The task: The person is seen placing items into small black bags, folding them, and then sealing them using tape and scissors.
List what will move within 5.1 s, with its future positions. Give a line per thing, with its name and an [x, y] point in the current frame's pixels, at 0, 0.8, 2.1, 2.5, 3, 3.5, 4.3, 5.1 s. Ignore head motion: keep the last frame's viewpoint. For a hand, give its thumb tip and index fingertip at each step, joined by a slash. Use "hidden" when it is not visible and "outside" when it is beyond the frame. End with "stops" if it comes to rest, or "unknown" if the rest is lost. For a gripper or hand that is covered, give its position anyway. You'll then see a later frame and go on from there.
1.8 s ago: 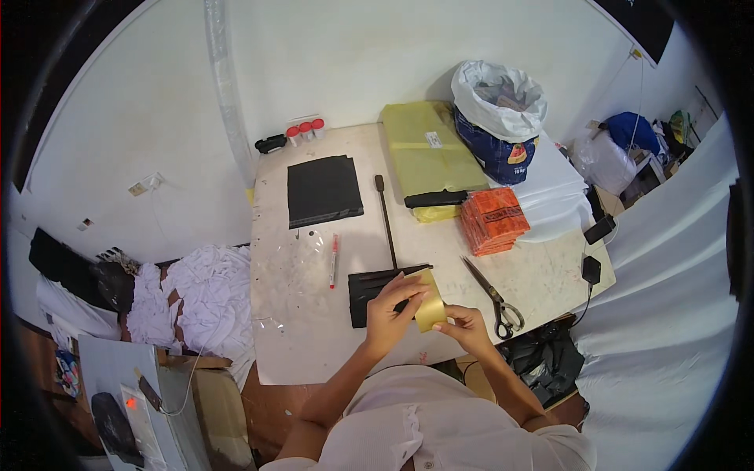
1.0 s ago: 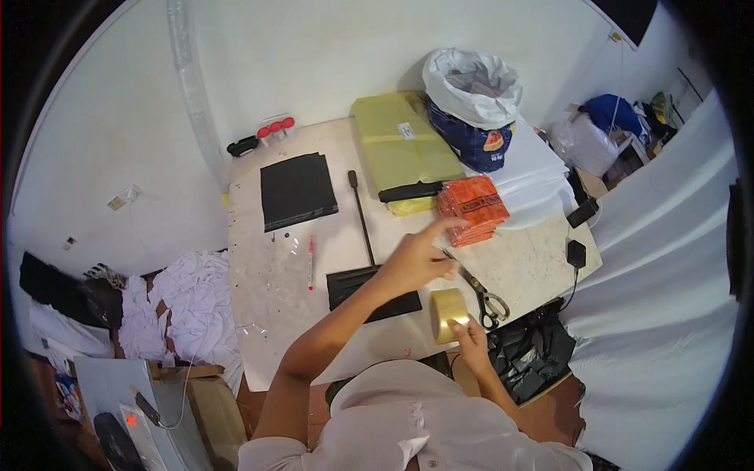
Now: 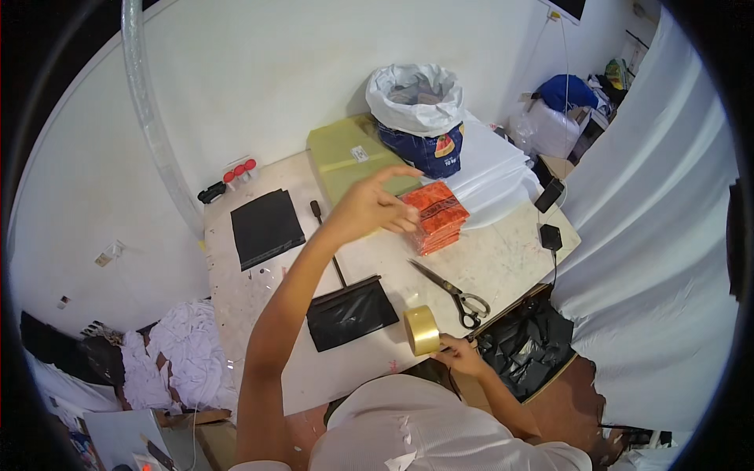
roll of clear yellowish tape: [422, 330] [421, 319] [421, 319] [421, 319] [421, 319] [434, 290] [442, 283] [442, 283]
large metal scissors: [455, 293] [463, 311] [475, 307] [476, 304] [479, 302] [478, 306] [472, 298] [472, 298]
strip of clear tape: hidden hidden hidden hidden [450, 211] [401, 231] [371, 325] [365, 321]
left hand: [410, 210]/[413, 179] [455, 234]/[470, 216] [461, 226]/[472, 213] [461, 227]/[472, 215] [455, 198]/[464, 185] [387, 201]/[409, 204] [358, 353]/[373, 323] [361, 370]/[363, 340]
right hand: [437, 356]/[432, 343] [485, 332]/[482, 315] [497, 342]/[504, 315] [496, 342]/[505, 313] [495, 331]/[501, 312] [481, 330]/[490, 313] [378, 305]/[369, 293] [379, 305]/[376, 271]

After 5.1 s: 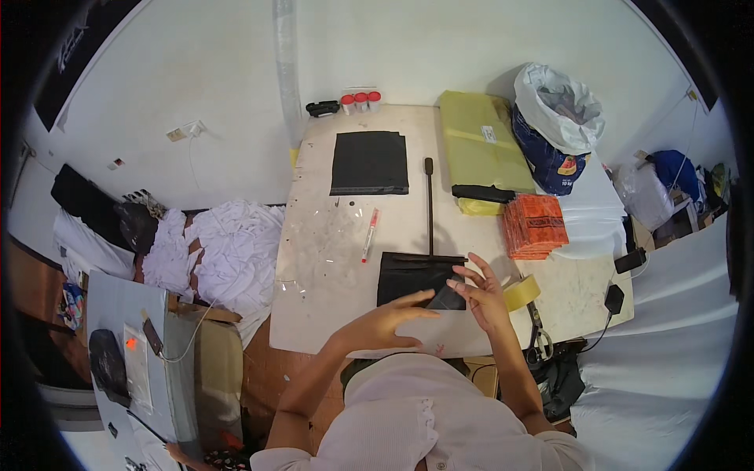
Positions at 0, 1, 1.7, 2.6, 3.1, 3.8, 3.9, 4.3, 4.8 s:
small black plastic bag: [417, 281] [417, 281] [417, 281] [417, 281] [417, 281] [417, 281] [417, 281] [406, 289] [412, 303]
T-shaped metal wrench: [431, 217] [431, 217] [431, 217] [431, 217] [431, 217] [431, 217] [427, 210] [440, 199] [442, 197]
strip of clear tape: [445, 299] [425, 281] [432, 276] [428, 278] [417, 274] hidden hidden hidden hidden
left hand: [420, 344]/[437, 316] [398, 290]/[386, 254] [400, 273]/[393, 261] [398, 278]/[404, 272] [430, 287]/[437, 270] [433, 297]/[422, 272] [438, 302]/[432, 276] [384, 311]/[406, 294] [393, 298]/[384, 283]
right hand: [461, 288]/[470, 254] [460, 274]/[481, 253] [463, 276]/[472, 271] [459, 281]/[458, 276] [444, 289]/[448, 269] [435, 253]/[450, 241] [426, 246]/[437, 238] [450, 230]/[455, 229] [425, 292]/[425, 289]

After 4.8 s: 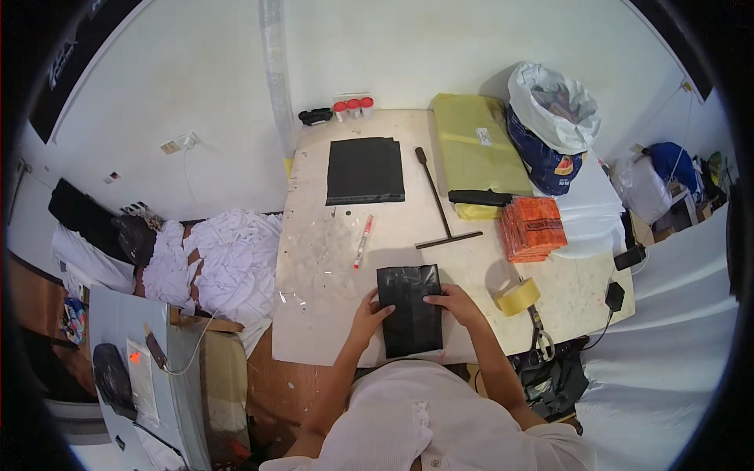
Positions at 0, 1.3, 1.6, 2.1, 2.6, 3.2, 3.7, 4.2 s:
small black plastic bag: [411, 311] [417, 315] [420, 320] [418, 331] stops
left hand: [393, 307]/[383, 292] [397, 305]/[399, 312] [395, 306]/[398, 309] [384, 315]/[397, 309] [405, 294]/[407, 307] [414, 327]/[401, 322] [389, 310]/[379, 313] [391, 322]/[389, 328]
right hand: [424, 300]/[424, 297] [440, 309]/[434, 310] [442, 309]/[437, 312] [449, 315]/[436, 310] [451, 322]/[440, 324] [447, 312]/[442, 323] [440, 322]/[446, 327] [444, 324]/[447, 329]

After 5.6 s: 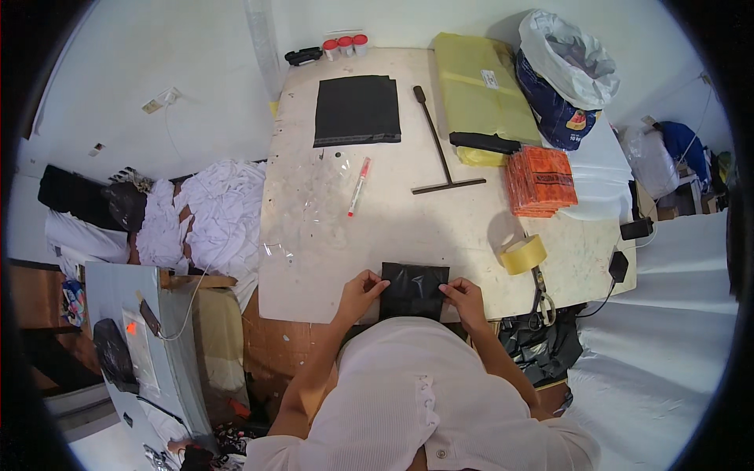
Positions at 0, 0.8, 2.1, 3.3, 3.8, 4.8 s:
roll of clear yellowish tape: [522, 254] [522, 254] [522, 254] [520, 254] [501, 272] [466, 302]
large metal scissors: [542, 290] [542, 290] [542, 290] [531, 285] [534, 287] [543, 272]
small black plastic bag: [413, 291] [414, 234] [406, 226] [427, 241] stops
T-shaped metal wrench: [439, 147] [439, 147] [423, 165] [428, 172] stops
left hand: [385, 282]/[378, 286] [396, 226]/[392, 209] [428, 250]/[432, 234] [532, 237]/[530, 209] [498, 275]/[505, 240] [468, 274]/[472, 272]
right hand: [442, 286]/[447, 289] [439, 233]/[452, 234] [417, 207]/[428, 209] [524, 315]/[538, 303] [528, 330]/[550, 312] [500, 306]/[507, 295]

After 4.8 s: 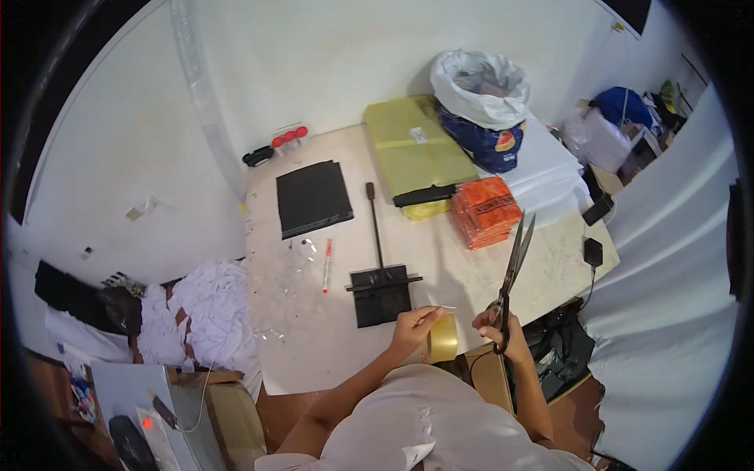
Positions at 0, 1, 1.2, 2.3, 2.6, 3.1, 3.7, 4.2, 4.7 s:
roll of clear yellowish tape: [442, 338] [473, 302] [471, 297] [454, 289] [454, 289] [454, 289] [454, 289] [440, 293] [499, 271]
large metal scissors: [507, 288] [535, 303] [532, 314] [508, 300] [502, 296] [503, 299] [508, 288] [508, 297] [508, 297]
short strip of clear tape: hidden hidden hidden hidden hidden [459, 228] [412, 253] [388, 281] [383, 318]
left hand: [438, 314]/[443, 312] [483, 259]/[488, 271] [485, 251]/[491, 263] [484, 248]/[490, 258] [480, 241]/[486, 250] [452, 211]/[473, 221] [401, 238]/[428, 243] [361, 271]/[388, 262] [381, 343]/[392, 294]
right hand: [476, 332]/[480, 321] [508, 339]/[523, 331] [521, 352]/[541, 332] [513, 336]/[529, 308] [506, 333]/[524, 306] [513, 325]/[523, 314] [508, 317]/[519, 304] [441, 319]/[443, 304] [453, 296]/[452, 289]

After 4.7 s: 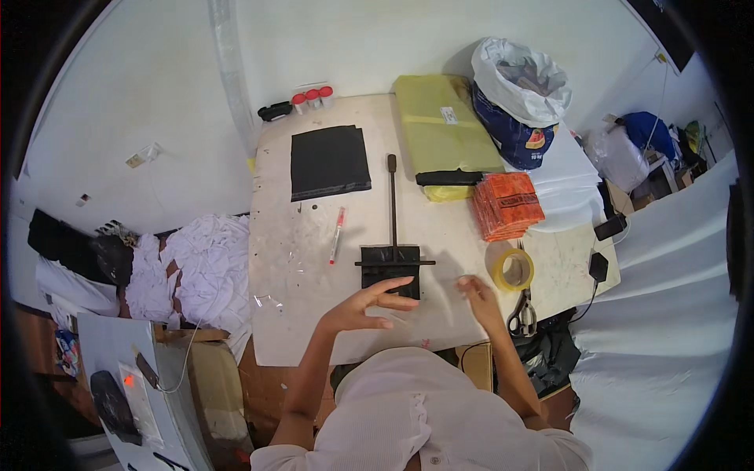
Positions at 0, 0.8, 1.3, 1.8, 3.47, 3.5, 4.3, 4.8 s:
short strip of clear tape: [395, 301] [405, 296] [399, 292] [389, 280] stops
left hand: [391, 328]/[407, 277] [387, 324]/[398, 308] [377, 298]/[369, 280] [367, 272]/[348, 253] [366, 268]/[358, 257] [367, 269]/[361, 259] [366, 278]/[377, 269] [368, 284]/[384, 271]
right hand: [463, 287]/[462, 279] [421, 288]/[422, 278] [420, 287]/[423, 285] [412, 274]/[421, 261] [413, 268]/[412, 265] [413, 268]/[412, 265] [415, 278]/[405, 271] [415, 281]/[399, 271]

